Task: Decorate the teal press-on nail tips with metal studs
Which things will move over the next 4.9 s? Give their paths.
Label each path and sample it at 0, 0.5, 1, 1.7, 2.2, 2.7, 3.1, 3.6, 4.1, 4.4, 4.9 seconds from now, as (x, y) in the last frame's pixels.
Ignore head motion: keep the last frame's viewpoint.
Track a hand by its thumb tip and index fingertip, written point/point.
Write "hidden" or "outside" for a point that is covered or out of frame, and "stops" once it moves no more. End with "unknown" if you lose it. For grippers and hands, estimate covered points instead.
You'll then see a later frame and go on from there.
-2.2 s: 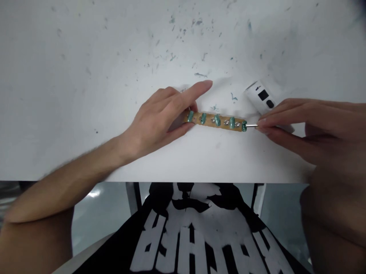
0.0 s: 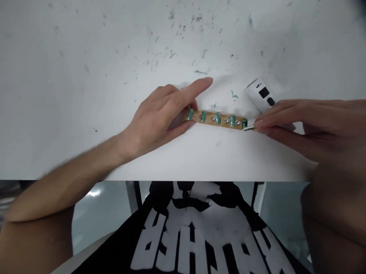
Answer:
thin silver metal rod tool: (250, 129) (246, 119) (242, 108) (239, 115) (239, 119) (238, 127) (241, 119) (240, 119) (244, 128) (235, 118) (233, 125)
left hand: (194, 119)/(216, 78) (195, 120)/(217, 77) (190, 118)/(210, 83) (193, 121)/(206, 86) (192, 121)/(208, 87) (195, 122)/(210, 86) (194, 123)/(207, 88) (194, 122)/(209, 87) stops

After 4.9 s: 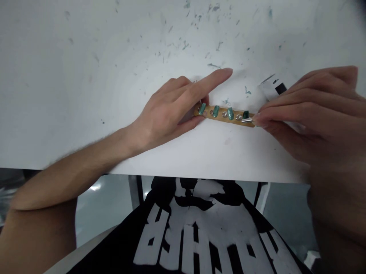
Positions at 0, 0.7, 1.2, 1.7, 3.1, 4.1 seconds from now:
thin silver metal rod tool: (248, 120) (258, 117) (257, 113) (255, 121) (250, 115) (252, 123)
right hand: (258, 123)/(261, 116) (270, 117)/(271, 113) (266, 115)/(269, 108) (264, 123)/(267, 119) (263, 118)/(264, 111) (266, 125)/(268, 121)

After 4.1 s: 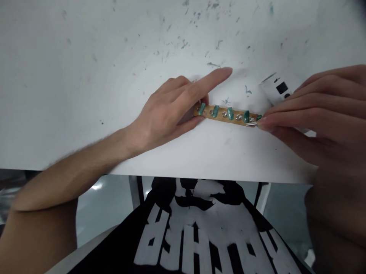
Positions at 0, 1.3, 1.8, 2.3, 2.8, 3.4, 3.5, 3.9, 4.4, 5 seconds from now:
thin silver metal rod tool: (252, 124) (253, 105) (237, 111) (236, 113) (239, 116) (239, 107) (238, 109) (240, 111) (238, 106) (233, 115)
left hand: (207, 119)/(230, 77) (203, 119)/(227, 81) (207, 121)/(227, 81) (206, 119)/(227, 79) (208, 120)/(223, 77) (205, 119)/(226, 82) stops
right hand: (265, 126)/(268, 122) (265, 109)/(262, 105) (252, 113)/(249, 106) (251, 116)/(248, 108) (254, 116)/(253, 110) (251, 113)/(249, 106) (251, 114)/(248, 106) (254, 114)/(251, 108) (252, 112)/(248, 106) (247, 119)/(245, 111)

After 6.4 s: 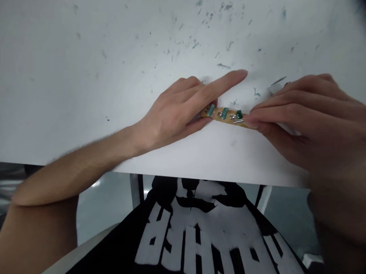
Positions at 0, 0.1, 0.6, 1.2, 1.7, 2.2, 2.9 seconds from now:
thin silver metal rod tool: (238, 121) (239, 124) (242, 116) (251, 110) (253, 118) (250, 116) (245, 122)
right hand: (252, 127)/(253, 117) (252, 128)/(253, 120) (258, 121)/(255, 114) (265, 116)/(261, 109) (268, 121)/(266, 117) (266, 116)/(264, 113) (264, 123)/(261, 117)

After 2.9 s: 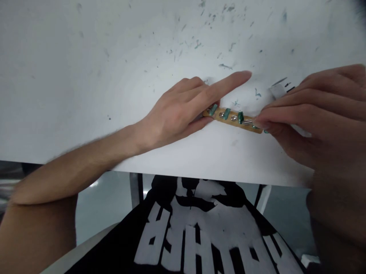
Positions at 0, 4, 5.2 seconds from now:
wooden nail stand with teal tips: (240, 119) (234, 117) (232, 118)
thin silver metal rod tool: (248, 122) (236, 122) (230, 125)
right hand: (266, 122)/(263, 116) (248, 126)/(248, 119) (242, 131)/(244, 123)

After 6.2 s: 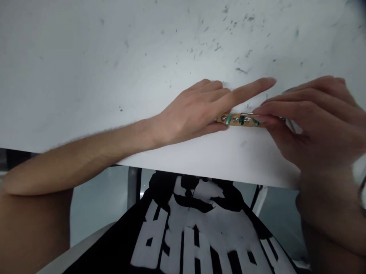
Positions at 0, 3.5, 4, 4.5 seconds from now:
thin silver metal rod tool: (247, 113) (254, 117) (252, 116) (255, 118)
right hand: (258, 121)/(263, 112) (267, 123)/(271, 116) (264, 122)/(267, 114) (268, 126)/(272, 118)

